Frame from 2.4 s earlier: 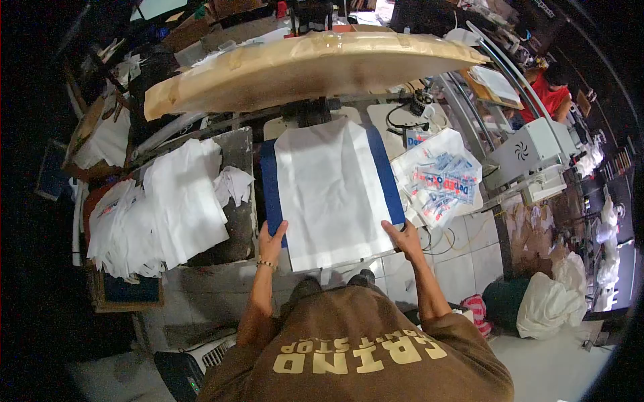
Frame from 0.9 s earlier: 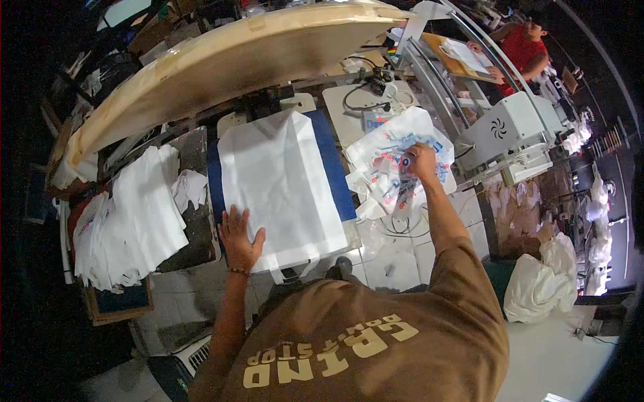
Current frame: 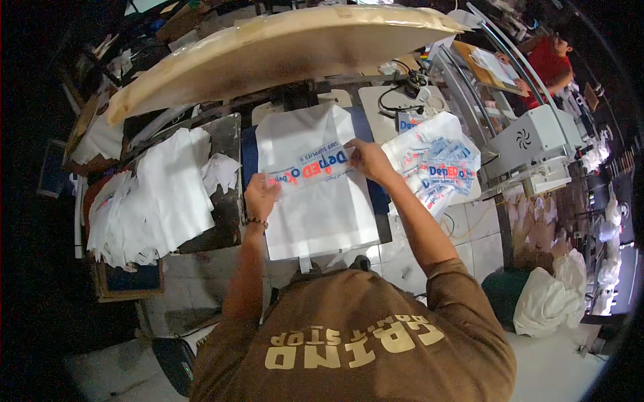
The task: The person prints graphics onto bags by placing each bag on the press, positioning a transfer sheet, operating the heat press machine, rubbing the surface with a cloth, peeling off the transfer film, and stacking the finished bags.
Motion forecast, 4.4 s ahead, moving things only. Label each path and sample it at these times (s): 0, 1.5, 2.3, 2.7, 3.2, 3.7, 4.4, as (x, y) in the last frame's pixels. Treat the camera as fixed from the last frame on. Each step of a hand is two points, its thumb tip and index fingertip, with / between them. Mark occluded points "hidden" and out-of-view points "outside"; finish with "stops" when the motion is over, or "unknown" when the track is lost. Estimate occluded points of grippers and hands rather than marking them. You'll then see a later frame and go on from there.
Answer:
heat press upper platen with handle: (284, 58) (297, 124) (309, 191) (306, 188) (308, 185) (306, 185) (311, 182)
right hand: (349, 163)/(346, 142) (303, 236)/(303, 215) (305, 286)/(306, 258) (304, 281)/(309, 256) (305, 277)/(311, 256) (305, 264)/(312, 241) (299, 273)/(310, 259)

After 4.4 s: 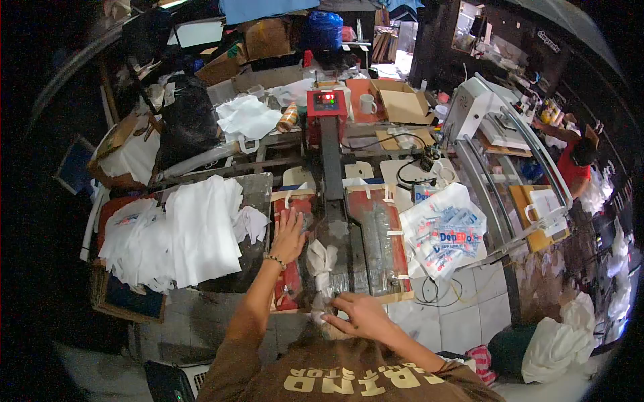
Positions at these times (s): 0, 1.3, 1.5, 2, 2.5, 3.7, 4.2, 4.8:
left hand: (301, 233)/(299, 211) (340, 230)/(325, 209) (339, 226)/(322, 213) stops

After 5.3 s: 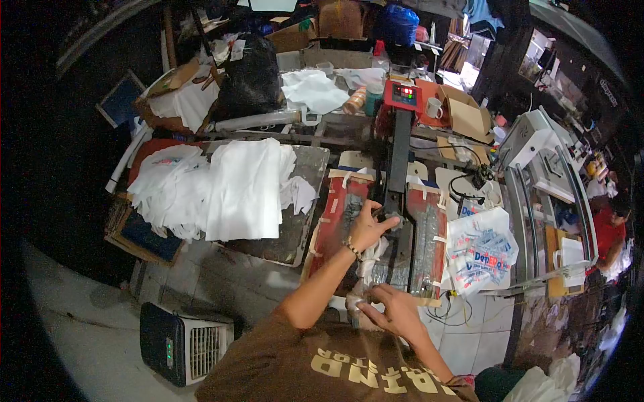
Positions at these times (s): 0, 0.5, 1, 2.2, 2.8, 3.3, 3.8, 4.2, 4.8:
heat press upper platen with handle: (380, 235) (380, 235) (383, 231) (395, 233) hidden hidden hidden (410, 125) (410, 125)
small white rag: (298, 194) (298, 194) (298, 194) (298, 194) (298, 194) (298, 194) (329, 217) (370, 248) (363, 243)
left hand: (395, 217)/(378, 205) (396, 216)/(377, 203) (398, 216)/(380, 204) (333, 217)/(336, 201) unknown
right hand: (362, 301)/(372, 294) (355, 316)/(373, 308) (350, 332)/(372, 309) (466, 179)/(512, 123) unknown

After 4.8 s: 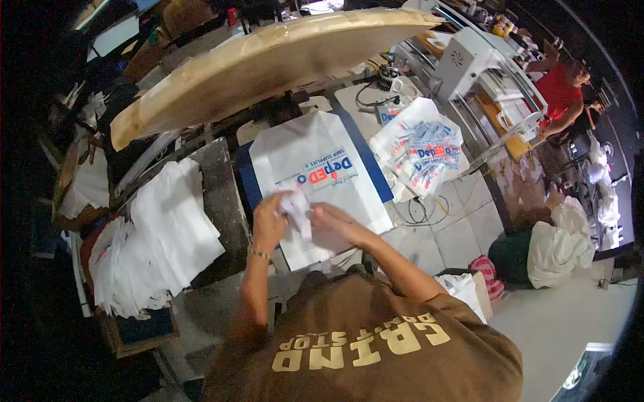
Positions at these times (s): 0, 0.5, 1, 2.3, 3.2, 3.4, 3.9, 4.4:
small white rag: (297, 208) (299, 184) (329, 187) (347, 160) (278, 187) (356, 176) (337, 177) (355, 174)
left hand: (285, 212)/(289, 191) (308, 184)/(308, 176) (335, 183)/(341, 176) (343, 161)/(342, 155) (281, 188)/(282, 182) (347, 171)/(347, 165) (348, 176)/(338, 169) (353, 175)/(346, 167)
right hand: (323, 202)/(311, 208) (364, 186)/(367, 165) (364, 184)/(367, 161) (363, 185)/(363, 164) stops

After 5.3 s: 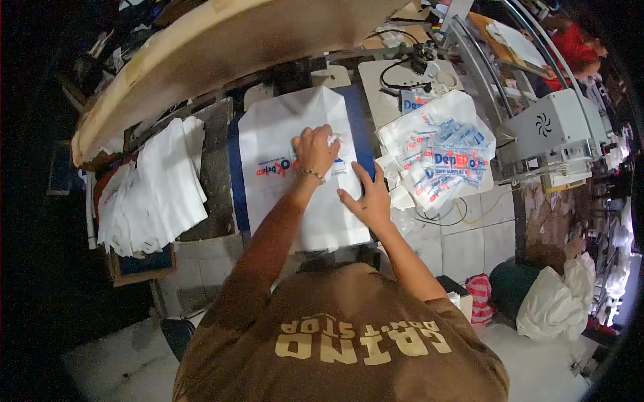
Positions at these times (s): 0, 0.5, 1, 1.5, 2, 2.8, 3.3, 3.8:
small white rag: (327, 143) (318, 147) (278, 168) (279, 164) (283, 180) (306, 171) (279, 177) (315, 141)
left hand: (334, 139)/(329, 133) (324, 148)/(318, 140) (284, 160)/(277, 156) (284, 157)/(275, 155) (280, 175)/(276, 167) (310, 175)/(301, 160) (288, 178)/(283, 169) (324, 140)/(320, 135)

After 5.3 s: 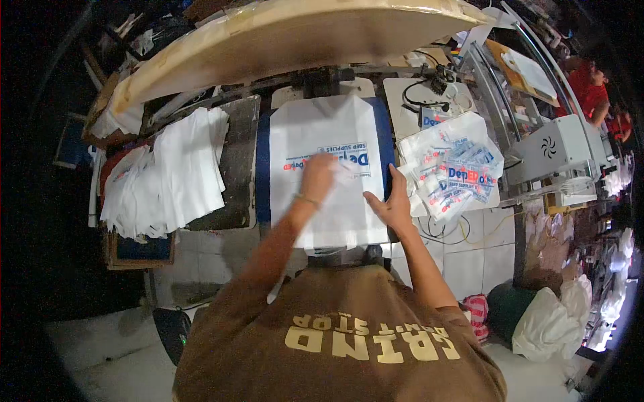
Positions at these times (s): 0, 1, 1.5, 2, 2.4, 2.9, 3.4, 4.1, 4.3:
small white rag: (340, 171) (376, 212) (377, 205) stops
left hand: (334, 164)/(331, 161) (286, 163)/(281, 148) (357, 142)/(366, 134) (359, 142)/(365, 139) (363, 142)/(364, 140) (349, 161)/(350, 158) (333, 170)/(335, 168) (326, 159)/(327, 146) (359, 182)/(359, 164)
right hand: (368, 192)/(393, 163) (363, 208)/(373, 203) (366, 208)/(374, 195) stops

